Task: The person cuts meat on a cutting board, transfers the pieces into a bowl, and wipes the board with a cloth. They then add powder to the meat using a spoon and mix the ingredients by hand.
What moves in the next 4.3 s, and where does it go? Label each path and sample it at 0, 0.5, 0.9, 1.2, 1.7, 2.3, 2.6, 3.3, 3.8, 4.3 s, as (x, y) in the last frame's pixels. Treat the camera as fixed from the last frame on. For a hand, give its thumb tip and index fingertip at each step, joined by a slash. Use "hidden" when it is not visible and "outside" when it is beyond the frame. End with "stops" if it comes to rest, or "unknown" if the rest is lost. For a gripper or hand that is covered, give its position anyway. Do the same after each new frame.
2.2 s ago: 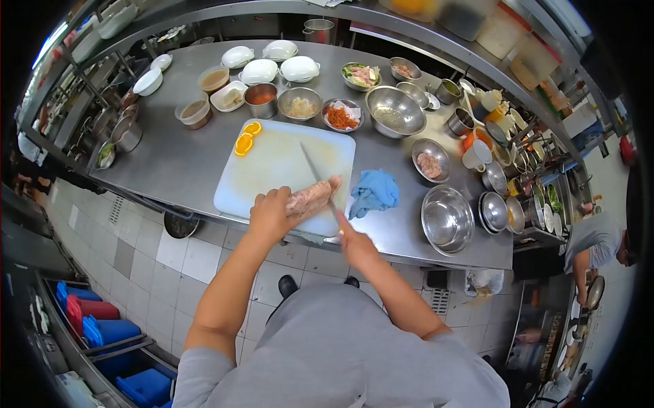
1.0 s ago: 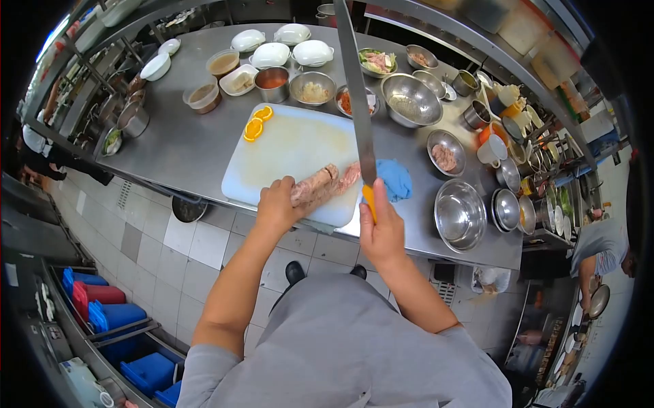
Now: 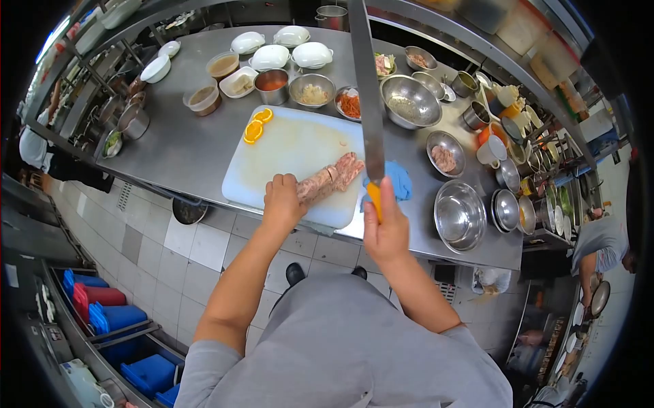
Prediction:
long knife with orange handle: (370, 112) (336, 176) (353, 164) (334, 169) (317, 169) (340, 117) (314, 180) (321, 185) (321, 139) (324, 187)
block of raw meat: (316, 185) (315, 186) (313, 186) (310, 187) (311, 189) (309, 188) (306, 189) (302, 186) (303, 187) (282, 183)
left hand: (301, 204)/(293, 182) (300, 205)/(291, 183) (301, 205)/(292, 185) (299, 203)/(288, 185) (297, 205)/(288, 183) (297, 206)/(287, 185) (298, 206)/(287, 184) (299, 203)/(284, 183) (295, 203)/(283, 183) (277, 182)/(264, 170)
right hand: (359, 203)/(369, 172) (355, 209)/(368, 183) (352, 210)/(357, 178) (352, 216)/(350, 188) (343, 221)/(337, 189) (344, 213)/(349, 181) (337, 222)/(331, 191) (336, 214)/(332, 184) (331, 207)/(337, 174) (339, 222)/(337, 192)

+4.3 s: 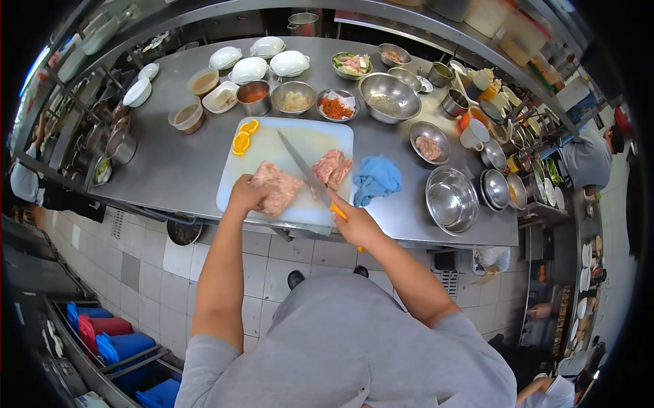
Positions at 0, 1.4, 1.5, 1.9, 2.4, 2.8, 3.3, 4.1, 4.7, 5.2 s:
long knife with orange handle: (317, 187) (334, 158) (335, 158) (328, 154) (337, 162) (321, 153) (317, 151) (325, 164) (317, 164) (313, 172)
left hand: (270, 187)/(257, 178) (334, 173)/(322, 150) (332, 178)/(322, 154) (332, 181)/(322, 152) (325, 175)/(320, 156) (311, 159)/(311, 149) (313, 161)/(309, 154) (318, 171)/(314, 164) (316, 183)/(311, 174) (307, 176)/(305, 165)
right hand: (335, 218)/(330, 190) (358, 196)/(350, 171) (358, 198)/(350, 172) (351, 192)/(344, 167) (371, 207)/(359, 180) (344, 191)/(333, 164) (339, 187)/(330, 159) (346, 197)/(337, 170) (342, 205)/(333, 176) (341, 213)/(329, 183)

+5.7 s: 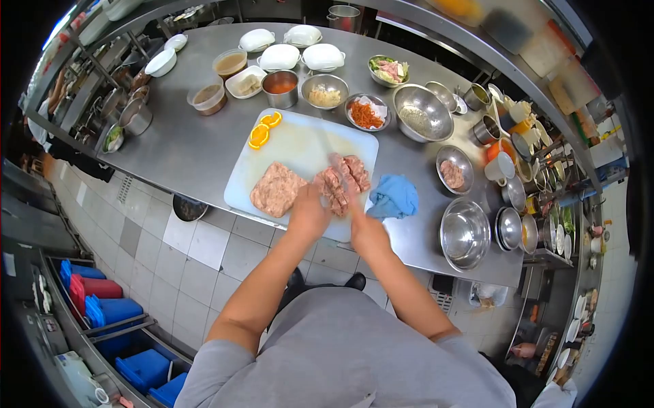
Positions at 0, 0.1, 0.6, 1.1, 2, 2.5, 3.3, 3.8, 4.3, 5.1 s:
long knife with orange handle: (342, 176) (334, 177) (383, 188) (353, 199) (483, 254) (455, 252) (351, 231) (468, 258) (492, 252) (437, 227)
bunch of raw meat chunks: (342, 182) (344, 179) (348, 175) (343, 173) (462, 242) (460, 240) (460, 240) (460, 240) (446, 239) (439, 235)
large steel mixing bowl: (465, 234) (465, 234) (465, 234) (465, 234) (465, 234) (465, 234) (465, 234) (465, 234) (449, 235) (444, 231)
left hand: (324, 210)/(314, 186) (335, 207)/(319, 173) (352, 203)/(340, 152) (345, 194)/(330, 146) (467, 240)/(477, 218) (382, 164)/(361, 158) (348, 197)/(339, 176) (475, 232)/(483, 208) (433, 265)/(442, 245) (261, 181)/(240, 170)
right hand: (356, 212)/(364, 181) (355, 223)/(350, 193) (391, 219)/(395, 196) (359, 236)/(364, 208) (476, 291)/(487, 268) (455, 290)/(469, 268) (361, 255)/(361, 232) (460, 293)/(477, 270) (484, 292)/(495, 273) (439, 279)/(450, 254)

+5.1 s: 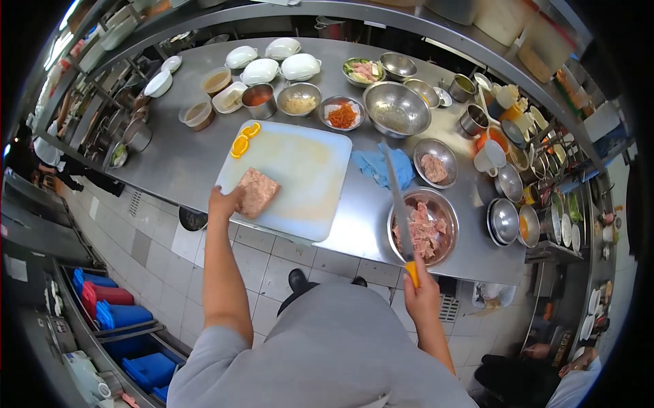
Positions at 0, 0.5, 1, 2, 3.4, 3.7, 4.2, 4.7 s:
long knife with orange handle: (401, 219) (312, 198) (296, 122) (288, 190) (303, 197) (301, 146) (311, 204) (318, 217)
block of raw meat: (254, 193) (281, 189) (276, 189) (284, 202) (287, 201) stops
left hand: (237, 186)/(219, 177) (261, 197)/(248, 182) (263, 209)/(253, 199) (279, 225)/(274, 209) (281, 226)/(275, 211) (281, 227)/(275, 213) (283, 224)/(277, 211) (281, 231)/(279, 214)
right hand: (407, 275)/(417, 248) (329, 244)/(328, 218) (300, 199)/(294, 171) (313, 229)/(303, 200) (325, 231)/(319, 199) (315, 219)/(309, 183) (328, 244)/(317, 206) (333, 273)/(325, 237)

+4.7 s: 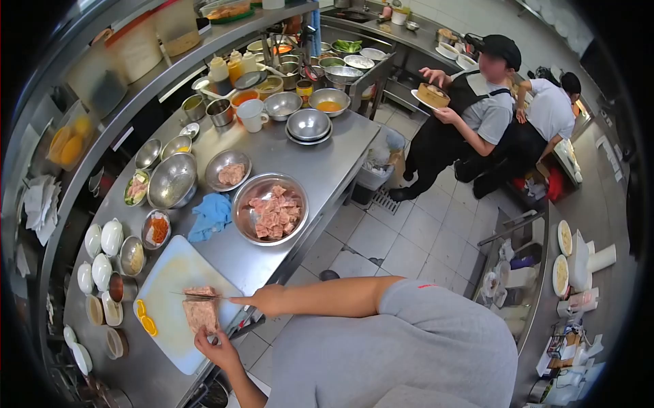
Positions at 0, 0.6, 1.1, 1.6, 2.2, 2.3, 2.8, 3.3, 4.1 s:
long knife with orange handle: (213, 296) (193, 297) (191, 305) (185, 311) (187, 313) (180, 317) (190, 305) (132, 269) (184, 309)
block of raw meat: (200, 312) (195, 317) (192, 319) stops
left hand: (218, 330)/(203, 324) (212, 337)/(202, 334) (207, 329)/(198, 327) (207, 330)/(198, 328) (210, 327)/(197, 324) (210, 326)/(197, 322) (210, 336)/(197, 334) stops
right hand: (266, 305)/(232, 298) (242, 309)/(217, 299) (234, 310)/(207, 302) (226, 312)/(200, 305) (232, 318)/(208, 310) (222, 319)/(194, 310) (237, 314)/(214, 303) (175, 318)/(151, 298) (226, 315)/(202, 306)

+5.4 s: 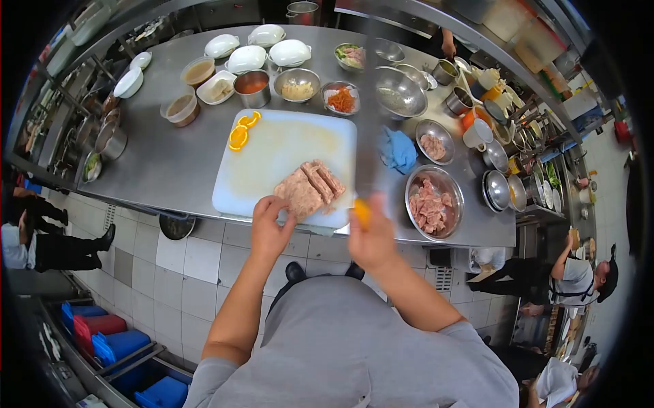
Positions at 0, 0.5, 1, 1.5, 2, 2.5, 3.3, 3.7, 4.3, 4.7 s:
long knife with orange handle: (365, 143) (368, 121) (323, 135) (316, 159) (312, 146) (362, 191) (353, 183) (391, 131) (378, 103) (316, 172)
block of raw meat: (300, 194) (297, 193) (295, 193) (291, 194) (287, 196) (279, 177) stops
left hand: (291, 214)/(286, 203) (296, 217)/(292, 205) (294, 216)/(291, 206) (293, 214)/(291, 205) (288, 213)/(286, 207) (325, 192)/(301, 179) (327, 191)/(307, 167) (328, 193)/(302, 164) (316, 192)/(299, 173) (320, 192)/(304, 175)
right hand: (349, 211)/(370, 183) (345, 199)/(360, 157) (334, 207)/(331, 167) (329, 212)/(330, 172) (325, 205)/(326, 165) (367, 232)/(375, 200) (374, 229)/(371, 200) (392, 195)/(411, 156) (371, 175)/(387, 134) (343, 213)/(335, 180)

